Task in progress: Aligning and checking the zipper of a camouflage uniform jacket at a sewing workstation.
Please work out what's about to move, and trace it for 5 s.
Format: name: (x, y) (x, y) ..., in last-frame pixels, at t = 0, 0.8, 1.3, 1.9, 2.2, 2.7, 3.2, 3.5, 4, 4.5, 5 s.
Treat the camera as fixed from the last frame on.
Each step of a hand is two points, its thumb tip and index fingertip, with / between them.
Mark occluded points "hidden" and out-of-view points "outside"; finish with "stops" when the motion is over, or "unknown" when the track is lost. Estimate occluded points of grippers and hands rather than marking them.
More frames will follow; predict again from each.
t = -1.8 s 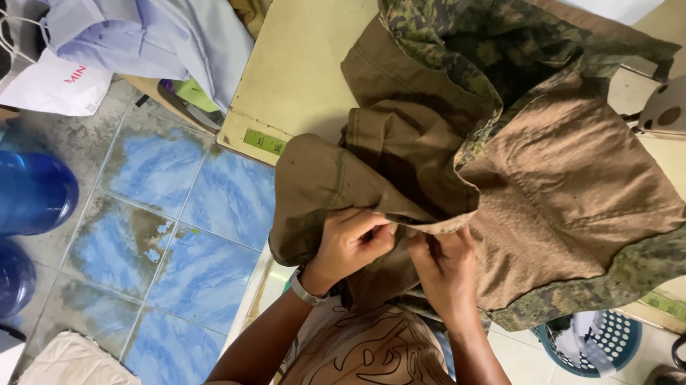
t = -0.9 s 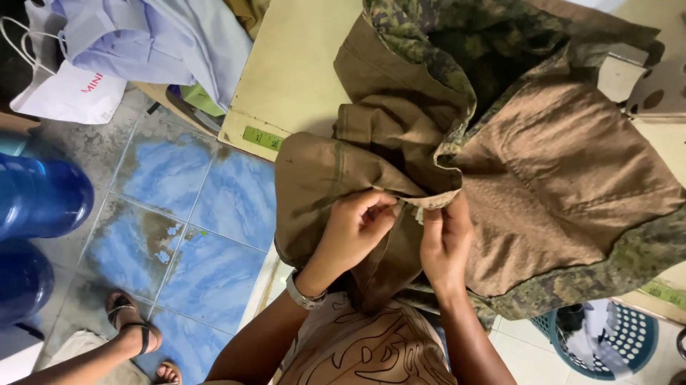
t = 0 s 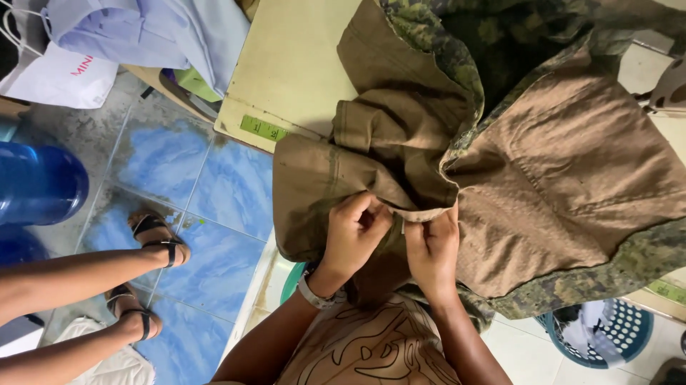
camouflage jacket with brown lining: (479, 164) (478, 155) (471, 152) (517, 118) (508, 130) (508, 152) (499, 152) (497, 152) (493, 150) stops
razor blade: (404, 226) (404, 222) (404, 220) (481, 137) (479, 161) (439, 196) (436, 197) (429, 188) (421, 185) (415, 189) (415, 186)
left hand: (385, 208)/(385, 216) (381, 209)/(375, 215) (375, 203)/(372, 210) (392, 122)/(415, 106) (433, 182)/(416, 160) (412, 186)/(414, 184) (416, 179)/(407, 176) (409, 176)/(412, 178) (410, 177)/(411, 176) (404, 172)/(402, 180) (405, 173)/(403, 182)
right hand: (418, 217)/(418, 192) (404, 216)/(402, 198) (412, 202)/(406, 176) (492, 127)/(478, 138) (489, 150)/(475, 159) (453, 187)/(440, 189) (442, 190)/(429, 196) (433, 185)/(425, 196) (427, 182)/(424, 202) (417, 187)/(424, 203) (415, 191)/(421, 202)

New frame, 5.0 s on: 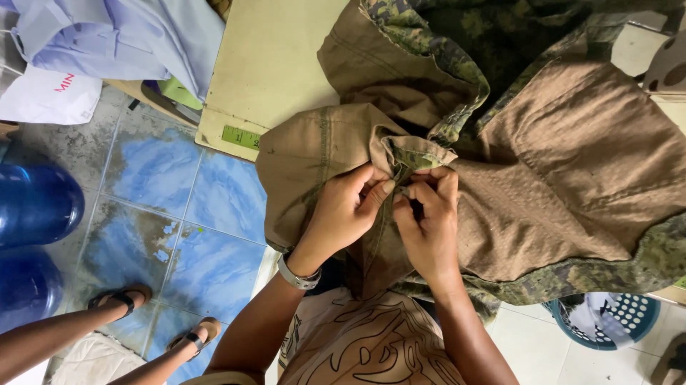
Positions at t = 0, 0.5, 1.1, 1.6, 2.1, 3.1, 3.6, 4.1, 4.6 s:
razor blade: (403, 192) (402, 195) (411, 202) (412, 200) (424, 208) (381, 214) stops
left hand: (391, 181)/(389, 190) (390, 182)/(389, 192) (389, 185)/(389, 192) (395, 203)/(396, 196) (396, 225)/(385, 209) (366, 213)/(369, 215) stops
right hand: (404, 197)/(411, 209) (403, 194)/(413, 210) (413, 197)/(421, 213) (417, 198)/(414, 208) (424, 203)/(422, 213) (382, 214)/(385, 231) (384, 217)/(383, 237) (382, 224)/(385, 238) (382, 219)/(383, 236)

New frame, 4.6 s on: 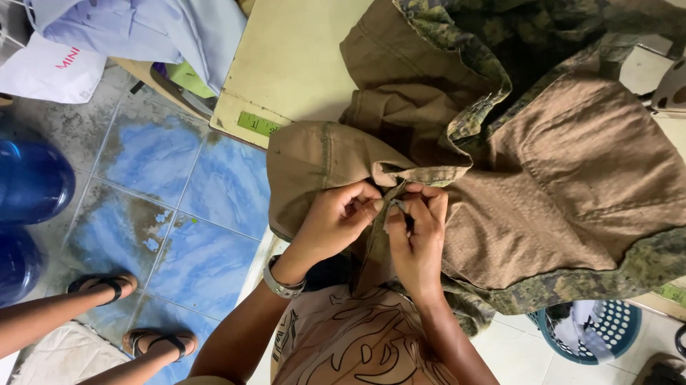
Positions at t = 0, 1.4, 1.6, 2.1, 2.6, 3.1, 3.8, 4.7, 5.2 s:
camouflage jacket with brown lining: (487, 153) (489, 152) (489, 153) (487, 153) (489, 151) (487, 150) (487, 147) (494, 147) (500, 147)
razor blade: (393, 206) (401, 200) (401, 199) (409, 207) (404, 196) (400, 196) (398, 193) (418, 202) (412, 186)
left hand: (379, 205)/(382, 204) (383, 192)/(384, 192) (384, 191)/(385, 189) (400, 200)/(387, 193) (390, 189)/(388, 194) (390, 187)/(386, 197) (386, 191)/(378, 204) (391, 194)/(389, 192) (397, 178)/(397, 183)
right hand: (396, 209)/(396, 226) (404, 202)/(408, 217) (403, 200)/(408, 217) (417, 201)/(414, 214) (406, 199)/(404, 206) (402, 195)/(408, 217) (402, 193)/(408, 216) (430, 192)/(414, 198) (418, 188)/(417, 206)

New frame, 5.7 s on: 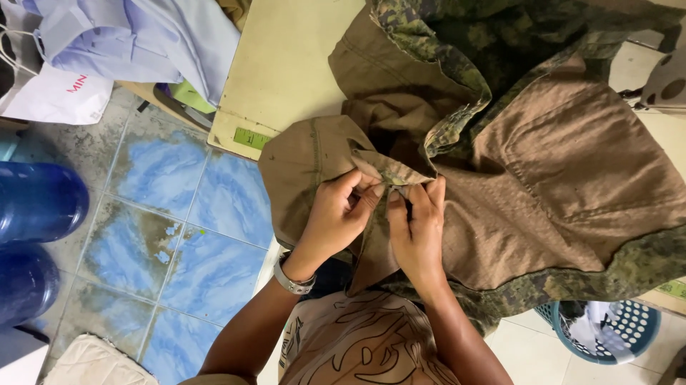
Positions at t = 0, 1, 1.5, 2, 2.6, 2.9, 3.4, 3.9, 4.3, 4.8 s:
camouflage jacket with brown lining: (474, 153) (472, 153) (471, 152) (470, 151) (469, 151) (469, 151) (468, 153) (463, 155) (480, 142) (487, 157)
razor blade: (393, 192) (389, 203) (390, 202) (391, 201) (387, 195) (387, 202) (384, 200) (421, 194) (463, 164) (457, 203)
left hand: (382, 185)/(383, 192) (380, 183)/(379, 193) (377, 183)/(376, 195) (379, 182)/(380, 186) (376, 185)/(375, 193) (376, 187)/(373, 197) (374, 186)/(375, 195) (355, 186)/(353, 185) (387, 215)/(383, 207) (418, 211)/(403, 211)
right hand: (401, 194)/(404, 215) (397, 197)/(401, 218) (399, 198)/(404, 218) (403, 194)/(399, 201) (393, 199)/(398, 210) (400, 195)/(401, 210) (393, 201)/(397, 215) (426, 182)/(414, 173) (471, 153)/(455, 164) (472, 182)/(452, 193)

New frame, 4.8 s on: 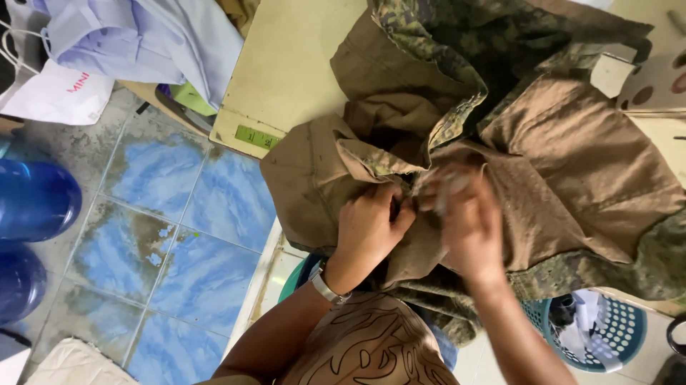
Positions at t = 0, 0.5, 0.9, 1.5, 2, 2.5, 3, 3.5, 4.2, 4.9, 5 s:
razor blade: (447, 190) (424, 204) (410, 202) (408, 202) (409, 203) (408, 201) (407, 201) (408, 201) (432, 194) stops
left hand: (410, 202)/(396, 203) (400, 197)/(398, 195) (395, 191)/(395, 195) (394, 189)/(392, 193) (393, 190)/(391, 195) (393, 190)/(392, 195) (393, 193)/(391, 198) (393, 192)/(393, 197) (402, 192)/(395, 190) (387, 194)/(391, 200) (387, 195)/(391, 199)
right hand: (460, 171)/(442, 181) (428, 194)/(430, 212) (414, 196)/(414, 215) (412, 198)/(415, 215) (411, 197)/(419, 211) (412, 194)/(418, 209) (408, 199)/(416, 211) (413, 195)/(421, 209) (439, 185)/(427, 192) (431, 184)/(426, 200) (435, 183)/(430, 200)

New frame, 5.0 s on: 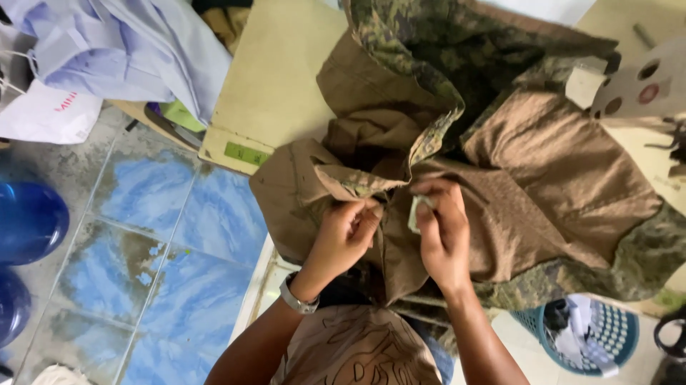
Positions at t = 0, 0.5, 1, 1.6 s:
camouflage jacket with brown lining: (459, 159) (462, 168) (465, 172) (488, 165)
razor blade: (417, 212) (423, 223) (458, 216) hidden
left hand: (378, 214)/(382, 217) (391, 222)/(394, 224) (382, 225)/(394, 211) (377, 84)/(351, 88)
right hand: (423, 202)/(419, 219) (430, 211)/(419, 229) (469, 206)/(457, 222) (516, 186)/(506, 177)

